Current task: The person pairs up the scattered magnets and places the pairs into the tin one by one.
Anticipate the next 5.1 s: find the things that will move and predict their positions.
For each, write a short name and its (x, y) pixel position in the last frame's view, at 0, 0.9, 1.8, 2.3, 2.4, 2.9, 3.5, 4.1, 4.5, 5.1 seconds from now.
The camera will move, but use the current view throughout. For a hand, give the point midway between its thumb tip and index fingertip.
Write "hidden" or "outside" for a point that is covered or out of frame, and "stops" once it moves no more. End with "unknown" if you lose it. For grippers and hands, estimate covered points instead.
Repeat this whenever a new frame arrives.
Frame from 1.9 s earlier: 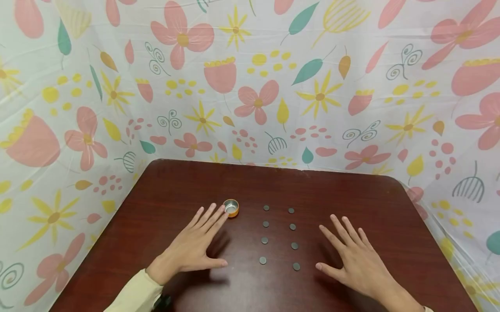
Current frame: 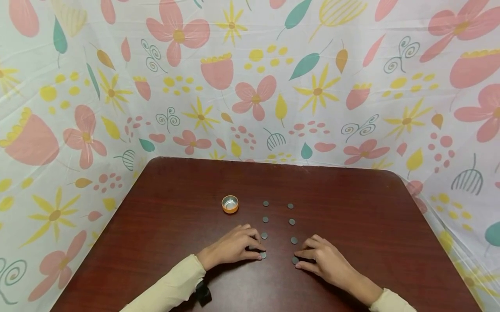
round dark gray magnet: (263, 255) (273, 258) stops
round dark gray magnet: (295, 260) (287, 258) (282, 259) stops
left hand: (272, 255) (283, 258) (286, 259) (285, 256) (284, 253) (253, 210) (238, 199) stops
right hand: (303, 262) (295, 261) (290, 261) stops

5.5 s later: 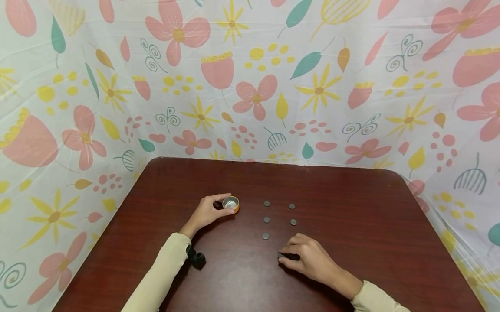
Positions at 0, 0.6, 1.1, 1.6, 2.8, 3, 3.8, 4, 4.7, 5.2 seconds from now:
round dark gray magnet: (280, 257) (276, 247) (268, 224) (254, 204) (229, 201) (229, 201) hidden hidden hidden hidden
round dark gray magnet: (281, 257) (278, 247) (270, 224) (255, 204) (231, 201) (231, 201) hidden hidden hidden hidden
left hand: (241, 203) (241, 203) (241, 203) (241, 203) (240, 202) (240, 202) (240, 202) (239, 200) (251, 208) (265, 228)
right hand: (288, 258) (286, 249) (277, 227) (263, 206) (239, 203) (239, 203) (245, 199) (251, 198) (283, 212) (304, 233)

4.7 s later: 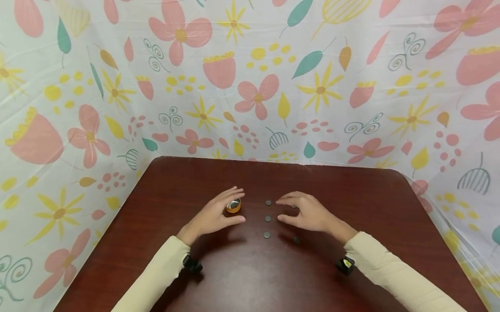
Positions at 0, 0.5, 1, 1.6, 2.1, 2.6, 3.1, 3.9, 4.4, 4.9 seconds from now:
round dark gray magnet: (267, 235) (267, 235) (267, 235) (267, 234) (270, 234) (279, 237) stops
round dark gray magnet: (296, 240) (296, 240) (296, 240) (296, 239) (294, 238) (284, 237) stops
left hand: (253, 207) (266, 227) (274, 234) (276, 235) (280, 236) (287, 238) (288, 238) (260, 205) (244, 200) (243, 202)
right hand: (284, 211) (305, 232) (305, 238) (303, 240) (301, 240) (292, 239) stops

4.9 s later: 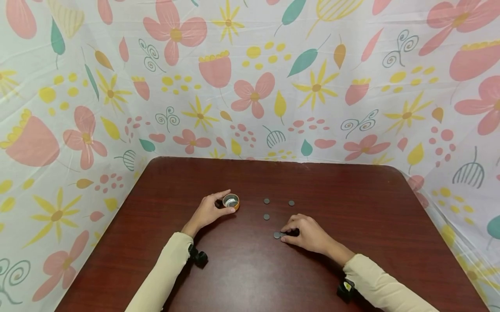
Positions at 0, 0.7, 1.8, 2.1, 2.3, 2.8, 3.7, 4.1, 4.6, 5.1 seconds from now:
round dark gray magnet: (277, 235) (277, 235) (277, 238) (278, 237) (278, 236) (273, 224) (242, 200) (233, 201) (231, 202) hidden
round dark gray magnet: (283, 234) (282, 235) (280, 236) (280, 236) (280, 236) (275, 224) (243, 199) (234, 201) (232, 202) hidden
right hand: (288, 236) (289, 238) (287, 238) (287, 237) (287, 237) (282, 224) (251, 200) (242, 203) (240, 203) (251, 196)

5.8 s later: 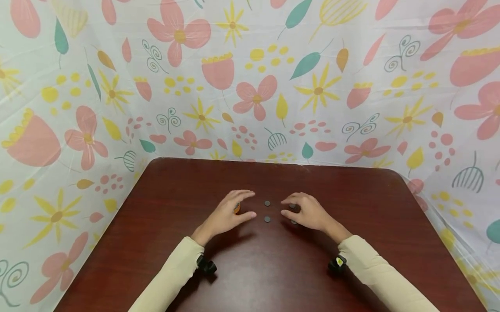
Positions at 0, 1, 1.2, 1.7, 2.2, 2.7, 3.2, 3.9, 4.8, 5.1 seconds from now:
round dark gray magnet: (267, 219) (267, 219) (268, 218) (269, 218) (274, 219) stops
round dark gray magnet: (294, 222) (294, 222) (293, 220) (292, 220) (283, 220) stops
left hand: (263, 204) (274, 217) (275, 218) (278, 218) (282, 219) (285, 220) (286, 218) (260, 202) (242, 204) (241, 204)
right hand: (289, 208) (301, 222) (301, 222) (299, 222) (291, 221) (288, 221) (289, 221) (291, 220) (291, 218) (285, 220)

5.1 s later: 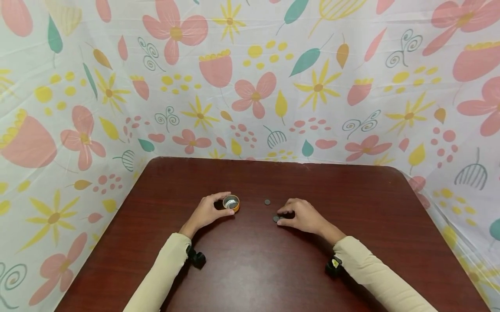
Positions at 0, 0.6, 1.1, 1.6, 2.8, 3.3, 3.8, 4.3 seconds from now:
round dark gray magnet: (276, 218) (275, 219) (277, 217) (281, 217) (256, 200) (240, 197) (232, 200) (231, 201)
round dark gray magnet: (280, 218) (277, 218) (278, 217) (282, 217) (257, 200) (241, 197) (233, 200) (232, 201)
right hand: (285, 219) (283, 220) (284, 219) (289, 219) (265, 202) (249, 199) (240, 202) (241, 203)

